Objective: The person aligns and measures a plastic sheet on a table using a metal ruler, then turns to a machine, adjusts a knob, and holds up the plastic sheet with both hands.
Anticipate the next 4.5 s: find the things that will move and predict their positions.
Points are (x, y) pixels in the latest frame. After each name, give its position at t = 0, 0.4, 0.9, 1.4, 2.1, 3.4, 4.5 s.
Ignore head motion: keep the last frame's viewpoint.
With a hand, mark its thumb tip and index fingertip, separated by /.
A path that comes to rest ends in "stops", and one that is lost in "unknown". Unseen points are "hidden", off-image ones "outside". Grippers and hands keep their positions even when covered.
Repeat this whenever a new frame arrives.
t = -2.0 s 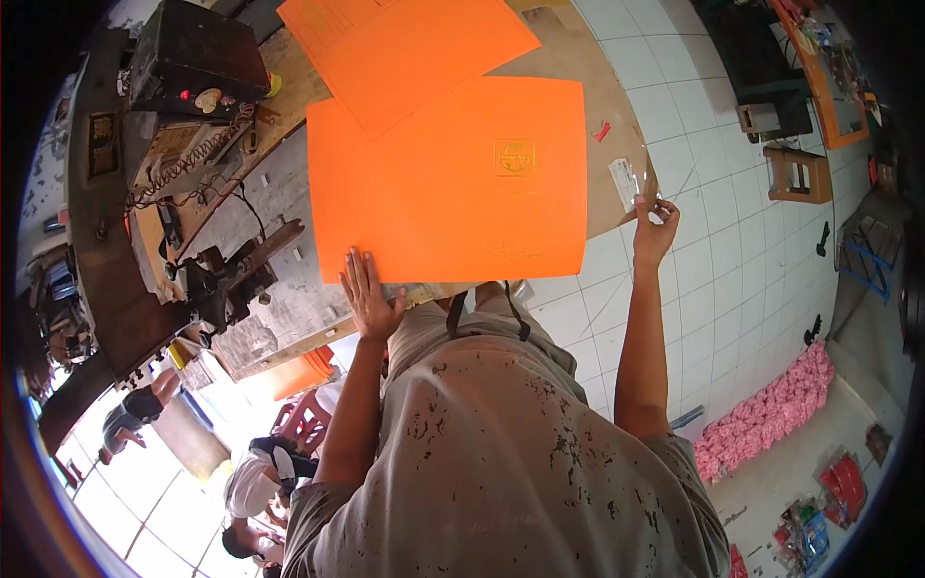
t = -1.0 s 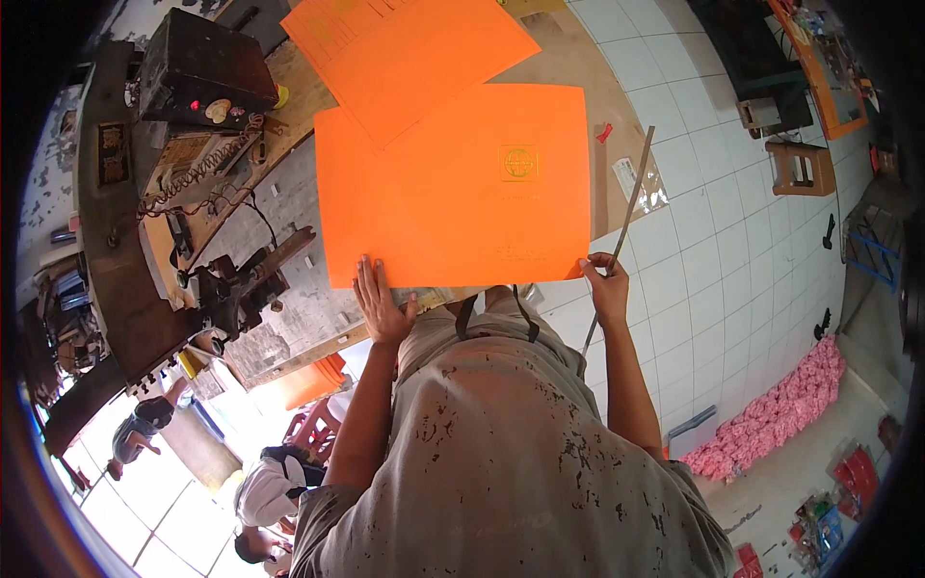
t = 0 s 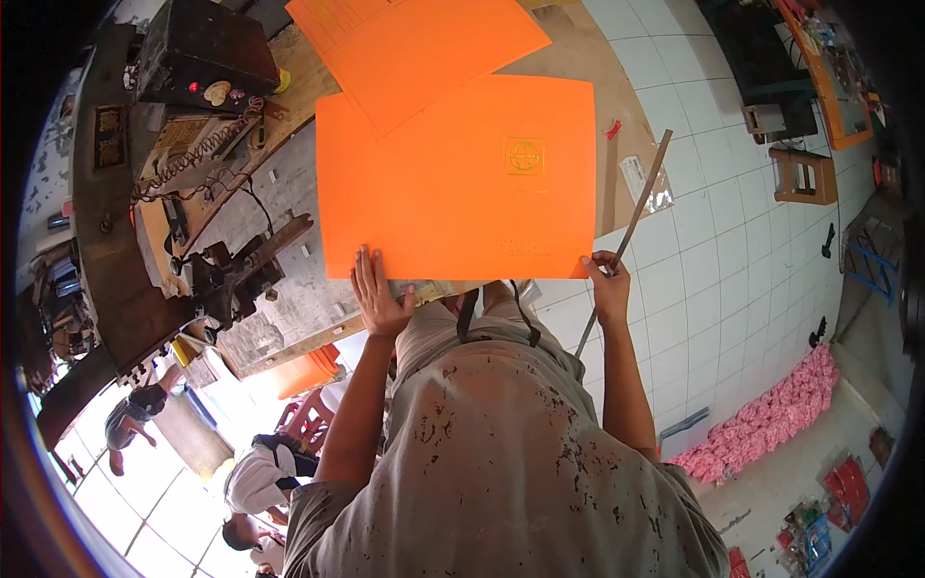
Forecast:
long metal ruler: (626, 241) (631, 236) (630, 228) (626, 227) (625, 228) (569, 22) (592, 79)
right hand: (587, 258)/(592, 257) (593, 250)/(598, 250) (593, 238)/(597, 245) (593, 239)/(598, 248) (592, 236)/(597, 243) (577, 67)/(594, 45) (573, 202)/(593, 181)

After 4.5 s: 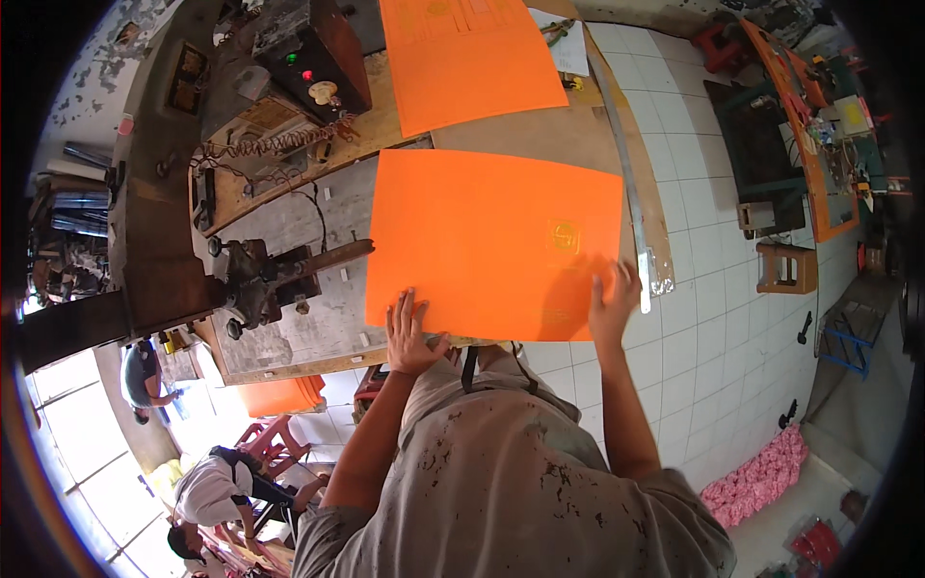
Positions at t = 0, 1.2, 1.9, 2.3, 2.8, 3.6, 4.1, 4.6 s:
orange plastic sheet with gold globe logo: (494, 244) (487, 252) stops
left hand: (444, 334)/(425, 302) (402, 309)/(371, 301) (393, 305)/(354, 289) (378, 313)/(345, 300) (442, 337)/(408, 301) stops
right hand: (596, 278)/(614, 262) (615, 305)/(620, 292) (611, 318)/(615, 304) (618, 310)/(620, 300) (645, 274)/(657, 256) (649, 273)/(655, 254) (643, 277)/(658, 256) (646, 280)/(656, 259)

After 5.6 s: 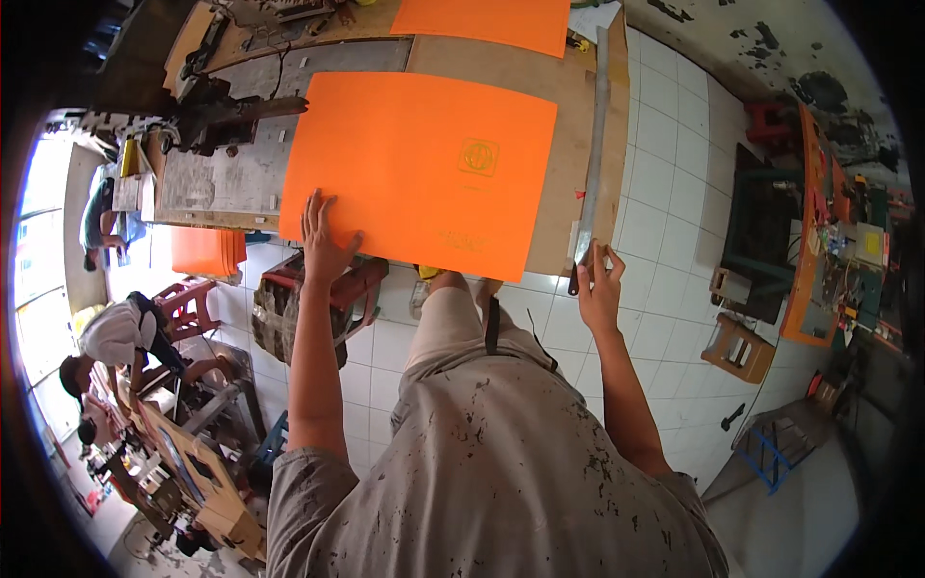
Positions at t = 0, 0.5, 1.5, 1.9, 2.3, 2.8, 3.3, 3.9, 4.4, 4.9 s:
left hand: (356, 233)/(333, 197) (357, 230)/(335, 194) (388, 243)/(352, 208) (386, 245)/(350, 206) (387, 246)/(349, 207) (364, 250)/(329, 219) (365, 371)/(365, 376) (364, 357)/(366, 365) (366, 348)/(368, 358) (335, 297)/(340, 299)
right hand: (585, 266)/(600, 241) (583, 269)/(598, 239) (530, 259)/(547, 225) (529, 262)/(547, 228) unknown

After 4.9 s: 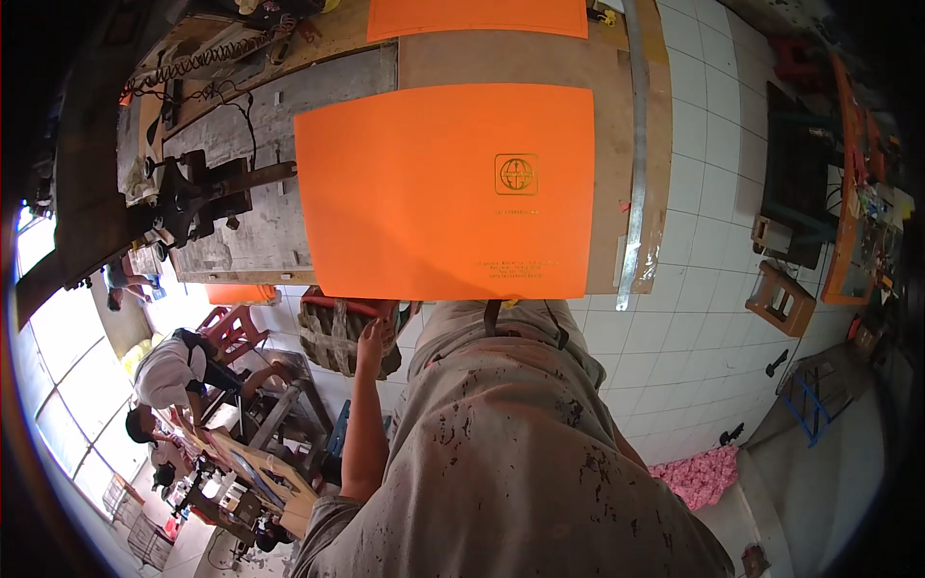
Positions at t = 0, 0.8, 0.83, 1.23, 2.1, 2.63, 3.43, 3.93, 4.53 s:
left hand: (378, 319)/(383, 317) (387, 330)/(393, 330) (387, 330)/(393, 330) (385, 328)/(393, 330) (378, 320)/(386, 318) (371, 286)/(382, 284) stops

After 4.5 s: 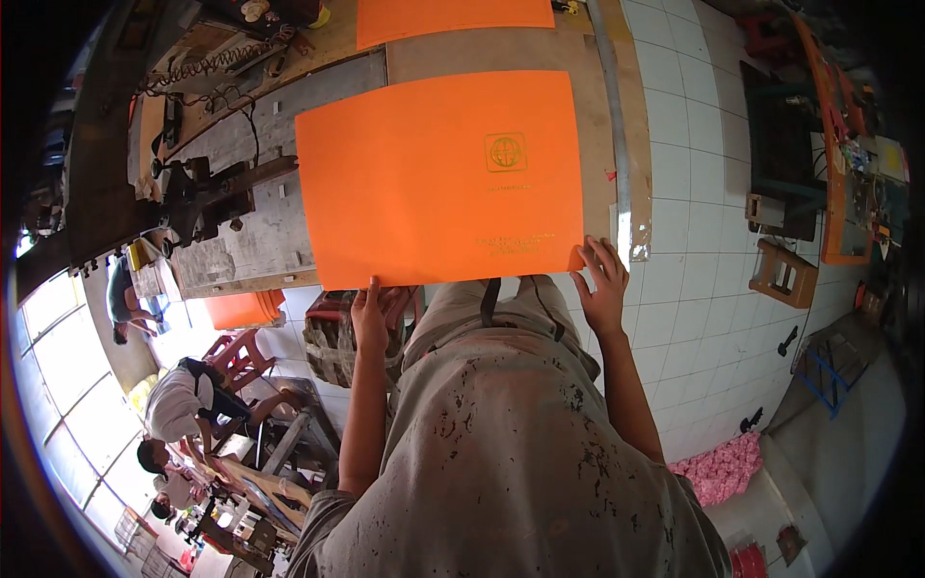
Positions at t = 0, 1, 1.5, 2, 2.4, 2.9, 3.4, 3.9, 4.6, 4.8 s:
orange plastic sheet with gold globe logo: (441, 178) (459, 168) stops
long metal ruler: (617, 121) (616, 123) (647, 242) (606, 296) (513, 309) (504, 296) (499, 293) stops
left hand: (373, 279)/(379, 278) (428, 254)/(424, 253) (468, 231)/(463, 186) (467, 228)/(462, 183) (480, 220)/(467, 180) (473, 241)/(486, 217) (473, 240)/(486, 216) (472, 240)/(486, 216) (476, 240)/(486, 217) (481, 241)/(488, 216)

